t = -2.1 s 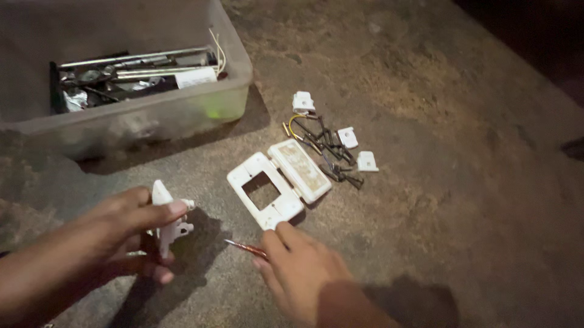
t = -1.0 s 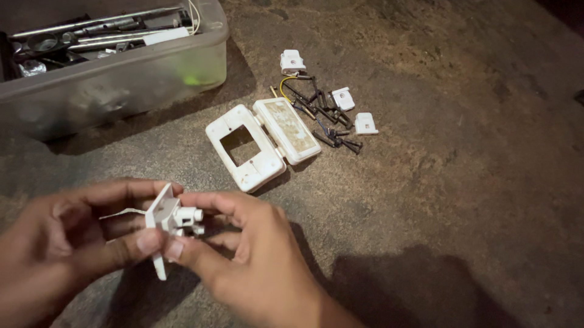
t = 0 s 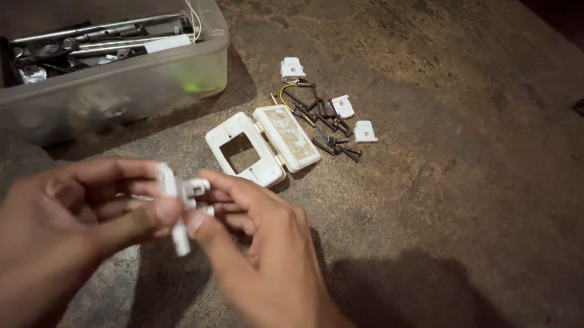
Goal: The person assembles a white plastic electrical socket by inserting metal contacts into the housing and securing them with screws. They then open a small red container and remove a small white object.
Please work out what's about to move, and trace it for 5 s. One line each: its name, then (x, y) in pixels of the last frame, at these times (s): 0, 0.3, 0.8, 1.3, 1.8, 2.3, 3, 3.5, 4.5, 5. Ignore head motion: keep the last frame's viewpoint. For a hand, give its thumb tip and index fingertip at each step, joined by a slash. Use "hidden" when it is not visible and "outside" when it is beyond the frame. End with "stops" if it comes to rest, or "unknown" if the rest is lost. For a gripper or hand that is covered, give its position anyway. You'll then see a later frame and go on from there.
white five-hole socket plate: (179, 205) (180, 204) (134, 177) (142, 198) (153, 197) (226, 187) (344, 127) (314, 109) (185, 174) (179, 180)
white hinged socket housing: (262, 147) (262, 147) (262, 147) (237, 146) (240, 137) (240, 137) (266, 155) (183, 118) (173, 184) (139, 184)
red and amber screwdriver: hidden hidden hidden (244, 246) (247, 223) (268, 223) (295, 223) stops
left hand: (164, 205)/(159, 181) (152, 202)/(165, 211) (102, 175)/(125, 181) (116, 196)/(127, 205) (127, 196)/(127, 195) (204, 186)/(191, 188) (220, 168)/(280, 139) (208, 169)/(169, 93) (136, 192)/(161, 142) (152, 234)/(146, 148)
right hand: (197, 219)/(204, 174) (198, 222)/(203, 184) (214, 206)/(215, 159) (242, 203)/(239, 141) (260, 241)/(256, 221) (229, 234)/(211, 138) (337, 142)/(320, 127) (347, 96)/(300, 92) (167, 205)/(194, 133) (155, 225)/(179, 127)

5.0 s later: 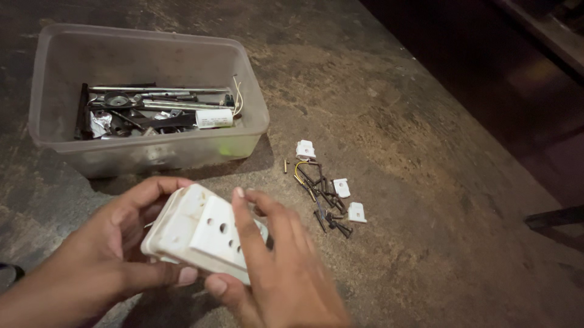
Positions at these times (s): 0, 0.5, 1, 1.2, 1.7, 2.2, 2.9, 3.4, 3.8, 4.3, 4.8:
white five-hole socket plate: (224, 233) (245, 235) (234, 245) (228, 258) (216, 217) (90, 161) (23, 151) (116, 202) (219, 239) (236, 235) (232, 239)
white hinged socket housing: (193, 232) (208, 226) (215, 234) (213, 232) (207, 220) (88, 181) (35, 183) (114, 214) (208, 243) (226, 236) (222, 240)
small metal screw: hidden hidden hidden hidden outside outside hidden hidden (292, 237) (280, 240) (274, 247)
left hand: (188, 277)/(195, 200) (208, 264)/(210, 196) (209, 255)/(199, 242) (201, 269)/(199, 232) (183, 219)/(185, 202) (40, 180)/(63, 174) outside/(10, 177) (55, 203)/(85, 193) (180, 233)/(191, 216) (207, 227)/(210, 208) (205, 229)/(206, 210)
right hand: (207, 270)/(239, 193) (216, 279)/(240, 193) (221, 291)/(246, 201) (234, 287)/(245, 213) (229, 237)/(226, 211) (119, 302)/(120, 283) outside (168, 280)/(168, 261) (313, 235)/(318, 218) (303, 241)/(306, 234) (295, 238)/(304, 239)

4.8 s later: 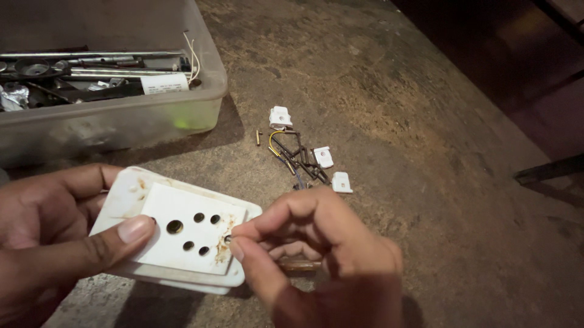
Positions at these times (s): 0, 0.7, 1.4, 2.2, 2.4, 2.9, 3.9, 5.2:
white five-hole socket plate: (189, 230) (197, 231) (207, 221) (218, 223) (218, 236) (215, 275) (203, 252) (206, 253)
white hinged socket housing: (175, 231) (187, 230) (195, 217) (211, 238) (215, 256) (210, 273) (198, 252) (201, 237)
small metal screw: (229, 239) (243, 241) hidden hidden hidden hidden (240, 225) (240, 217)
left hand: (148, 223)/(155, 198) (151, 229)/(164, 196) (168, 222)/(169, 190) (183, 243)/(180, 219) (196, 254)/(184, 244) (227, 248)/(208, 230) (215, 232)/(209, 215) (228, 229)/(213, 184)
right hand: (252, 227)/(264, 227) (278, 241)/(314, 225) (252, 233)/(299, 150) (263, 219)/(261, 212) (271, 226)/(268, 217) (264, 242)/(256, 235) (252, 242)/(247, 226) (255, 232)/(251, 221)

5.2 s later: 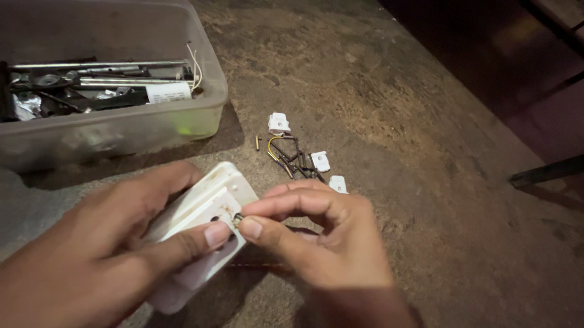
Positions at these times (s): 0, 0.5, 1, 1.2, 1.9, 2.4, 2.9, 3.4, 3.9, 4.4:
white five-hole socket plate: (205, 252) (211, 229) (221, 235) (221, 245) (216, 254) (222, 257) (220, 258) (185, 251) (131, 250) (121, 253)
white hinged socket housing: (201, 237) (218, 222) (221, 229) (215, 240) (212, 243) (219, 245) (220, 245) (181, 249) (128, 256) (112, 256)
small metal screw: (238, 218) (247, 226) (256, 197) (244, 214) (267, 219) (258, 220) (259, 221) hidden hidden hidden
left hand: (226, 229)/(212, 187) (221, 241)/(224, 208) (227, 214)/(233, 191) (221, 220)/(222, 211) (225, 228)/(224, 212) (214, 231)/(214, 204) (220, 226)/(231, 214) (181, 219)/(185, 205) (121, 214)/(129, 202) (126, 211)/(139, 195)
right hand: (252, 231)/(249, 221) (254, 237)/(253, 182) (276, 205)/(276, 198) (268, 223)/(273, 196) (279, 228)/(275, 219) (267, 235)/(268, 223) (269, 236)/(276, 229) (206, 218)/(208, 199) (122, 225)/(119, 205) (136, 228)/(133, 211)

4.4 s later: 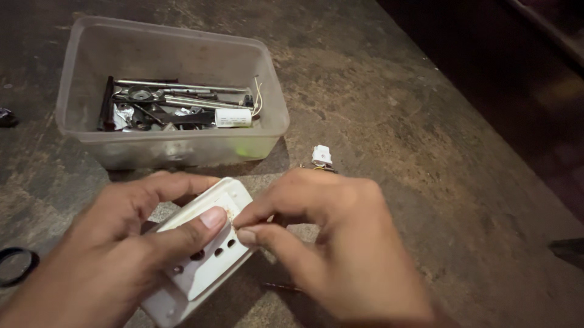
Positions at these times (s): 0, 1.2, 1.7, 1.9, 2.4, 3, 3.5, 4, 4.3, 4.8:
white five-hole socket plate: (205, 251) (207, 265) (192, 240) (172, 225) outside outside (3, 210) (87, 212) (148, 241) (205, 267)
white hinged socket housing: (199, 252) (209, 244) (195, 251) (175, 233) outside outside (17, 221) (92, 216) (155, 226) (191, 234)
small metal screw: hidden (236, 234) (223, 211) (203, 196) outside outside (21, 168) (107, 173) hidden hidden
left hand: (218, 217)/(221, 205) (221, 238)/(234, 199) (193, 215)/(204, 200) (176, 196)/(185, 179) outside outside outside/(24, 170) (58, 195)/(84, 169) (168, 252)/(158, 188) (180, 284)/(232, 266)
right hand: (247, 234)/(245, 220) (241, 253)/(237, 187) (306, 199)/(294, 184) (259, 220)/(249, 209) (81, 321)/(84, 303) outside outside/(66, 310) (106, 310)/(104, 292) (260, 303)/(260, 288) (315, 267)/(307, 251)

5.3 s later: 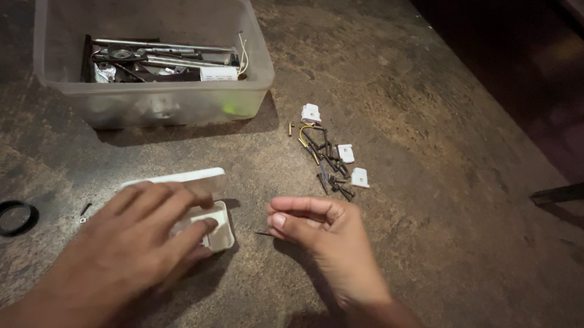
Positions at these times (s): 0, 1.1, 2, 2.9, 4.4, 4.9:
white hinged socket housing: (187, 208) (190, 217) (186, 218) (186, 217) (179, 216) (181, 216)
left hand: (201, 252)/(207, 213) (198, 272)/(197, 190) (200, 274)/(198, 189) (203, 272)/(197, 188) (203, 272)/(194, 185) (203, 271)/(194, 184)
right hand: (279, 220)/(273, 203) (231, 221)/(226, 209) (212, 227)/(206, 221) (206, 227)/(211, 228) (215, 224)/(218, 217) (215, 229)/(221, 225)

